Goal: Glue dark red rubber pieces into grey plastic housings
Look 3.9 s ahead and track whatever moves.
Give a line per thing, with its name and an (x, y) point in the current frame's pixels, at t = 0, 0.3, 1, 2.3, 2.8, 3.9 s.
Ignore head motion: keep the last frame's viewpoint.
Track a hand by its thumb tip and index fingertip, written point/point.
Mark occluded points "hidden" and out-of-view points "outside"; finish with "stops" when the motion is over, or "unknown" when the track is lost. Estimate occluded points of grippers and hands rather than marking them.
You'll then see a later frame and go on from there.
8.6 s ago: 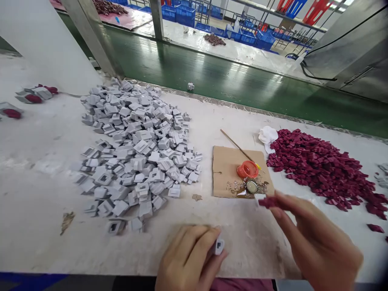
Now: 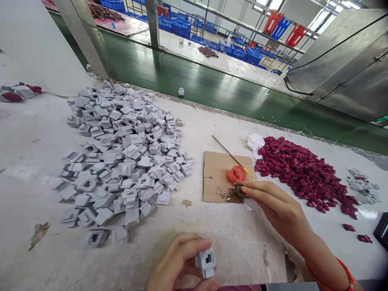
grey plastic housing: hidden hidden (214, 240) (212, 241) (212, 245) (210, 99)
dark red rubber piece: (244, 191) (249, 191) (247, 190) (224, 243) (219, 241) (218, 95)
right hand: (258, 194)/(243, 190) (259, 195)/(251, 188) (254, 196)/(251, 190) (229, 255)/(228, 243) (221, 250)/(221, 245) (285, 170)/(290, 155)

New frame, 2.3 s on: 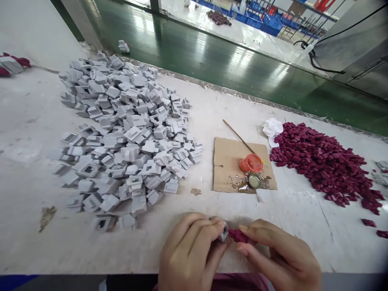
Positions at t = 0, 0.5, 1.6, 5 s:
grey plastic housing: (222, 231) (223, 235) (225, 73) (151, 41)
dark red rubber piece: (237, 235) (231, 233) (235, 67) (156, 46)
left hand: (219, 236)/(225, 231) (222, 237)/(226, 232) (252, 74)/(252, 60) (204, 238)/(214, 234)
right hand: (241, 246)/(242, 235) (234, 242)/(233, 236) (307, 160)/(314, 144) (275, 198)/(272, 190)

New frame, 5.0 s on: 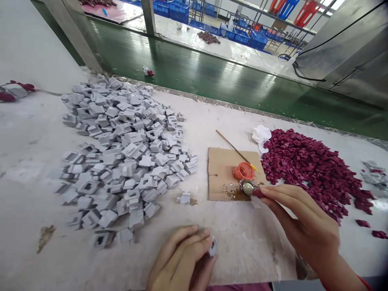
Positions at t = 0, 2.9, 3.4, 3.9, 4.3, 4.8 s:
grey plastic housing: (212, 247) (214, 82) stops
dark red rubber piece: (258, 192) (219, 85) stops
dark red rubber piece: hidden (267, 211) (251, 188) (259, 211) (218, 241) (217, 242)
right hand: (267, 204)/(262, 197) (279, 216)/(273, 210) (267, 195)/(252, 189) (267, 218)/(263, 213) (229, 249)/(224, 246) (226, 248)/(219, 258)

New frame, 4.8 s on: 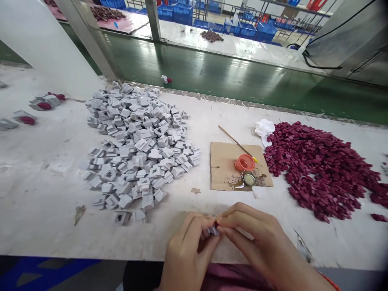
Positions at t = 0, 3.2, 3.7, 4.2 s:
grey plastic housing: (213, 230) (175, 72) stops
dark red rubber piece: (217, 224) (179, 75) stops
dark red rubber piece: hidden (278, 215) (254, 177) (252, 178)
right hand: (225, 229)/(218, 236) (283, 215)/(280, 202) (264, 184)/(255, 178) (266, 187)/(255, 182)

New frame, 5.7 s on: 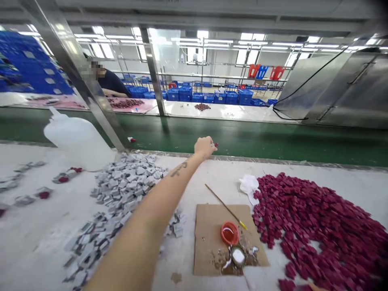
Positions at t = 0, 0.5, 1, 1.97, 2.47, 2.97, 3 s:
grey plastic housing: (212, 145) (198, 152) stops
dark red rubber piece: (216, 145) (202, 153) stops
dark red rubber piece: hidden hidden outside (235, 256) (236, 256) (237, 285) outside
left hand: (217, 147)/(214, 144) (176, 236)/(177, 223) (155, 248)/(178, 245) unknown

